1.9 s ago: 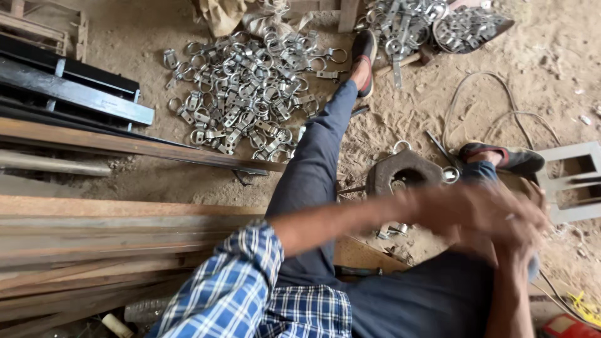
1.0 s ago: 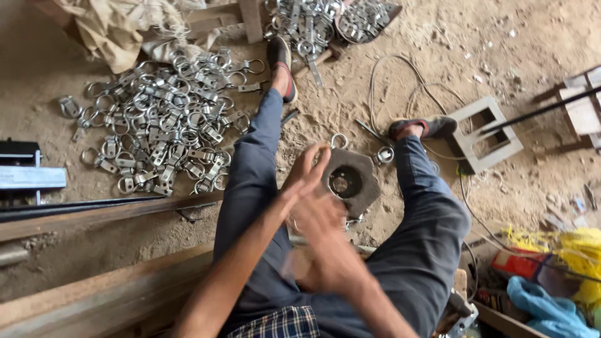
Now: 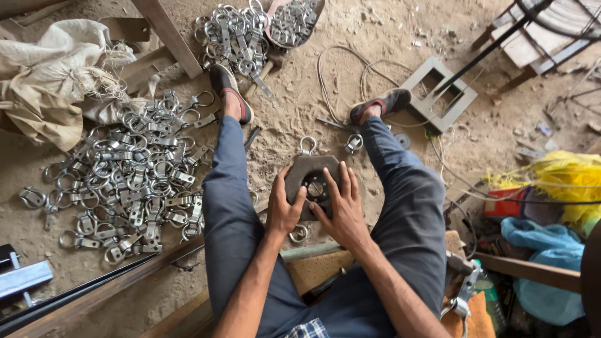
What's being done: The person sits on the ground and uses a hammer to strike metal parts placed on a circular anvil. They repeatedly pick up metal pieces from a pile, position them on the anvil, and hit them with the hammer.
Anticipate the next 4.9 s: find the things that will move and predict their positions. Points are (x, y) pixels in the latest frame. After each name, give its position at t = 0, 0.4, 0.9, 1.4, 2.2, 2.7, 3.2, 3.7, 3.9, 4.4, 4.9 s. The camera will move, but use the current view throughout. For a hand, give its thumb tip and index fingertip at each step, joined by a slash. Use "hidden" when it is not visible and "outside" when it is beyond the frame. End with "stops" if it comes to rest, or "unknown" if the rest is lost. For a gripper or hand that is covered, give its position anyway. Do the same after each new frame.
steel strap with two holes and ring: (354, 143) (354, 143) (354, 143) (338, 139) (338, 140) (342, 149) (357, 211) (370, 195) (361, 202) (365, 200) (354, 207)
left hand: (304, 188)/(291, 166) (318, 171)/(304, 149) (342, 166)/(330, 140) (340, 167)/(330, 140) (344, 166)/(335, 140) (334, 169)/(325, 147) (257, 209)/(255, 196) (267, 197)/(272, 189) (268, 197)/(276, 189) (264, 198)/(272, 192) (284, 199)/(284, 190)
right hand: (311, 206)/(326, 170) (355, 173)/(354, 162) (337, 141)/(334, 142) (328, 145)/(348, 133) (334, 140)/(342, 135) (336, 134)/(339, 141) (383, 184)/(373, 189) (394, 184)/(381, 190) (397, 183)/(386, 195) (387, 195)/(373, 203) (360, 210)/(372, 215)

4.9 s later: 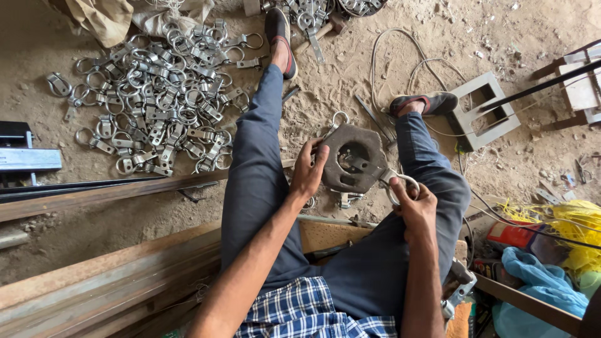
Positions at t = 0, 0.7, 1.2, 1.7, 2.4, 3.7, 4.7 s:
steel strap with two holes and ring: (387, 177) (408, 150) (394, 164) (380, 158) (376, 155) (344, 163) (329, 162)
steel strap with two holes and ring: (456, 297) (456, 297) (456, 297) (456, 297) hidden (461, 289) (448, 306)
left hand: (324, 149)/(322, 143) (309, 141)/(313, 138) (317, 144)/(319, 140) (312, 143)/(313, 140) (328, 150)/(323, 142) (337, 180)/(329, 184) (334, 176)/(321, 175)
right hand: (392, 180)/(400, 190) (441, 177)/(425, 179) (424, 186)/(412, 189) (410, 173)/(400, 181) (405, 173)/(390, 173) (446, 287)/(460, 300) (431, 300)/(452, 300)

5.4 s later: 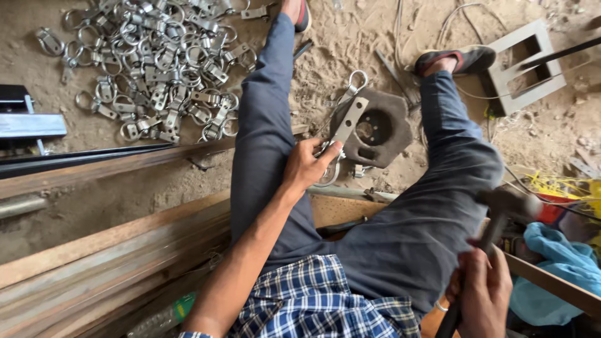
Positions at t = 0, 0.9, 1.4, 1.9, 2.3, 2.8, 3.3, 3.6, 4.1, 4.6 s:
dark-handled steel hammer: (498, 221) (364, 131) (413, 100) (378, 114) (479, 91) (358, 125) (470, 97) (387, 122) (405, 137) (380, 114)
right hand: (476, 252)/(470, 242) (362, 168)/(368, 131) (394, 147)/(408, 111) (380, 152)/(388, 117) (437, 146)/(475, 113) (363, 161)/(366, 125) (431, 149)/(465, 119) (388, 161)/(394, 123) (395, 170)/(410, 143) (381, 156)/(389, 117)

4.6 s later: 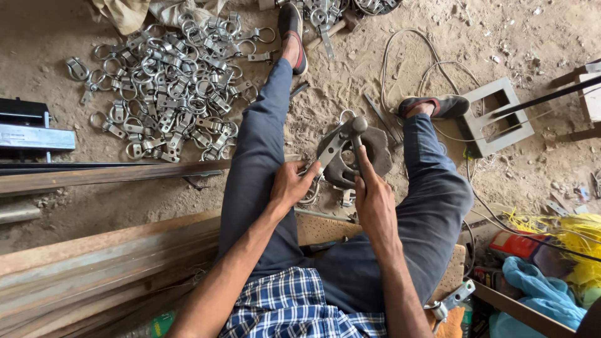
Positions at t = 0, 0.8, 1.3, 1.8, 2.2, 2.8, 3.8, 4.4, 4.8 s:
steel strap with two holes and ring: (327, 157) (323, 158) (323, 159) (323, 160) (326, 156) (327, 151) (321, 153) (314, 157) (320, 157)
dark-handled steel hammer: (357, 142) (348, 146) (351, 144) (348, 146) (382, 160) (410, 177) (396, 164) (330, 152) (339, 151)
right hand: (358, 176)/(363, 143) (357, 181)/(359, 146) (360, 174)/(367, 141) (356, 179)/(363, 147) (384, 189)/(395, 163) (415, 196)/(420, 176) (388, 196)/(402, 172) (340, 188)/(342, 154) (349, 185)/(350, 157)

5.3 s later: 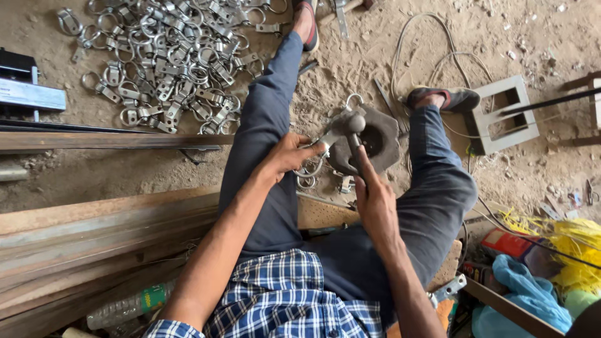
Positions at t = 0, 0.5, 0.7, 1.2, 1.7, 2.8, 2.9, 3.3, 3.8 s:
steel strap with two holes and ring: (326, 144) (326, 136) (332, 136) (330, 134) (332, 137) (327, 131) (327, 130) (328, 130) (329, 135)
dark-handled steel hammer: (353, 138) (354, 141) (375, 138) (350, 139) (367, 131) (389, 124) (421, 129) (346, 144) (390, 135)
left hand: (323, 150)/(318, 157) (320, 144)/(316, 145) (324, 143)/(316, 144) (323, 146)/(319, 146) (322, 143)/(318, 145) (316, 136)/(310, 140) (316, 136)/(310, 139) (318, 137)/(310, 140) (318, 140)/(310, 143)
right hand: (359, 178)/(364, 146) (359, 177)/(366, 149) (375, 177)/(386, 149) (352, 185)/(356, 152) (371, 171)/(381, 142) (379, 174)/(397, 144) (389, 180)/(417, 151) (348, 190)/(353, 154) (379, 184)/(396, 154)

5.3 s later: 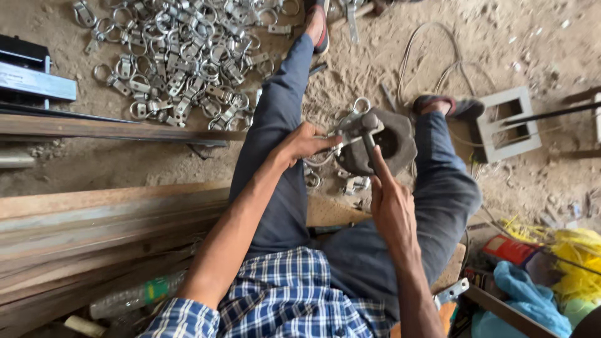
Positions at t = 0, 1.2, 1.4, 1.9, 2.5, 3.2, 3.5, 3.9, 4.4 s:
steel strap with two holes and ring: (346, 136) (354, 123) (357, 132) (350, 145) (354, 141) (349, 139) (358, 131) (355, 140) (347, 144)
dark-handled steel hammer: (368, 138) (485, 186) (495, 186) (411, 158) (374, 154) (439, 146) (366, 151) (428, 156) (427, 142)
left hand: (337, 146)/(329, 152) (341, 132)/(340, 142) (343, 141)/(337, 149) (339, 148)/(331, 156) (344, 149)/(325, 151) (336, 141)/(331, 145) (341, 142)/(328, 147) (343, 143)/(339, 149) (338, 147)/(334, 150)
right hand: (371, 183)/(375, 151) (480, 211)/(490, 188) (485, 212)/(500, 194) (414, 200)/(435, 170) (375, 204)/(383, 166) (414, 194)/(437, 165) (372, 202)/(371, 168) (417, 199)/(436, 172) (418, 184)/(435, 155)

